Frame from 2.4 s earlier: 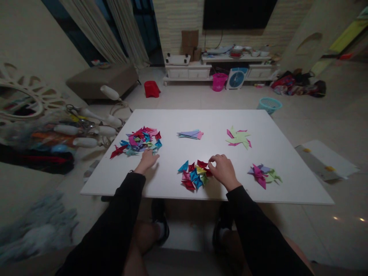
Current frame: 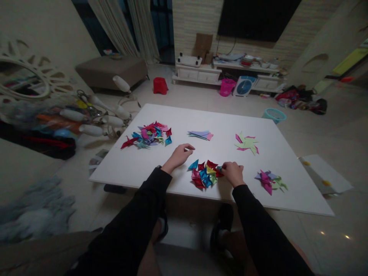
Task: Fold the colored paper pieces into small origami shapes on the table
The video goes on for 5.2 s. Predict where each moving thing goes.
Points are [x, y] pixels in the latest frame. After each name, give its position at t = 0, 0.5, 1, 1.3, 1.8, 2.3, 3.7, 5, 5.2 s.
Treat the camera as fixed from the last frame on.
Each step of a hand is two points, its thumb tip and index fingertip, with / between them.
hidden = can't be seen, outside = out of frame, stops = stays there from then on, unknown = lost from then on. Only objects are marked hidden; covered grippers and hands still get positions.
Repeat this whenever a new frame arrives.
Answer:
small blue foil origami: [168, 141] [168, 141] [168, 141] [170, 141] [191, 152] [205, 156] hidden hidden hidden
left hand: [192, 152]/[195, 150] [173, 152]/[172, 147] [172, 147]/[171, 141] [175, 145]/[174, 144] [191, 155]/[190, 154] [203, 158]/[204, 158] [210, 157]/[210, 148] [208, 158]/[212, 146] [209, 158]/[210, 142]
right hand: [225, 168]/[223, 169] [222, 167]/[221, 168] [227, 165]/[226, 167] [232, 162]/[230, 165] [224, 165]/[223, 167] [220, 165]/[220, 167] [202, 172]/[200, 150] [205, 171]/[201, 149] [205, 170]/[202, 149]

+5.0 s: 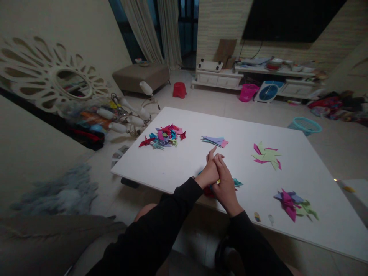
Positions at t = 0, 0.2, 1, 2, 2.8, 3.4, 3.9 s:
small green foil origami: hidden hidden hidden hidden [178, 143] [224, 160] [220, 170]
left hand: [220, 167]/[226, 156] [221, 167]/[224, 151] [224, 167]/[220, 147] [199, 155]/[197, 150] [177, 141]/[178, 143] [216, 168]/[220, 163] [214, 171]/[217, 173]
right hand: [216, 181]/[214, 157] [216, 180]/[214, 157] [216, 180]/[214, 158] [222, 180]/[223, 159] [225, 175]/[221, 166] [237, 171]/[233, 168] [228, 168]/[225, 166]

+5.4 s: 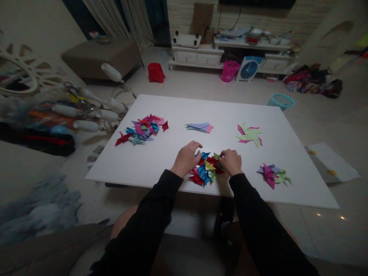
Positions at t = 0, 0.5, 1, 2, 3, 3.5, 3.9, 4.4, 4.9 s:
small red foil origami: [165, 126] [165, 126] [165, 126] [165, 126] [165, 126] [165, 126] [163, 127] [223, 151] [230, 159]
left hand: [198, 151]/[203, 149] [199, 161]/[201, 157] unknown
right hand: [222, 157]/[221, 157] [201, 169]/[194, 148] [200, 169]/[193, 148] [197, 172]/[193, 152] [200, 158]/[201, 143] [160, 140]/[158, 133] [161, 138]/[157, 134] [229, 157]/[227, 155] [236, 161]/[233, 162]

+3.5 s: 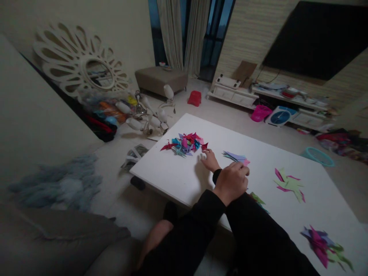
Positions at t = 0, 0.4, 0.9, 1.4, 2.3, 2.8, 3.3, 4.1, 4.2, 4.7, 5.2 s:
small red foil origami: [205, 146] [205, 147] [270, 193] [270, 204] [266, 206] [266, 201] [269, 209] stops
pale teal paper crane: [180, 153] [180, 153] [180, 153] [180, 153] [180, 153] [180, 153] [180, 153] [181, 153] [181, 153] [181, 154] [257, 185]
left hand: [244, 176]/[248, 177] [239, 173]/[245, 173] [243, 179]/[249, 181] [250, 182]/[256, 186] [246, 185]/[250, 189] [248, 186]/[252, 189] [248, 196]/[258, 194] [198, 160]/[197, 157] [191, 160]/[189, 158] [189, 160]/[186, 158] [257, 193]/[258, 192]
right hand: [203, 159]/[202, 152] [204, 157]/[201, 152] [284, 203]/[279, 200] [280, 209]/[276, 208] [267, 211]/[263, 208] [264, 201]/[261, 194] [251, 201]/[246, 177] [257, 201]/[254, 180] [261, 201]/[258, 181] [265, 202]/[263, 182] [274, 201]/[268, 193]

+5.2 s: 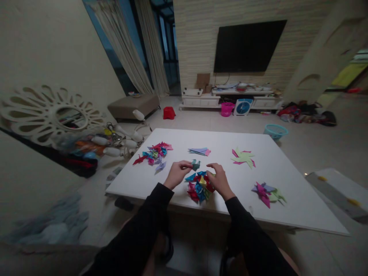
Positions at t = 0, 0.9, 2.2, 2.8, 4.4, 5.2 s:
pale teal paper crane: [195, 164] [203, 159] [212, 161] [251, 192] [248, 191] [248, 191]
lavender paper crane: [160, 167] [160, 167] [160, 167] [160, 167] [169, 159] [194, 158]
left hand: [191, 168]/[193, 168] [203, 163]/[199, 160] [198, 168]/[201, 164] [198, 167]/[200, 165] [169, 160]/[169, 161] [194, 168]/[190, 164]
right hand: [208, 171]/[206, 167] [203, 165]/[206, 164] [218, 163]/[218, 165] [261, 193]/[258, 193] [199, 176]/[196, 176] [202, 164]/[206, 162]

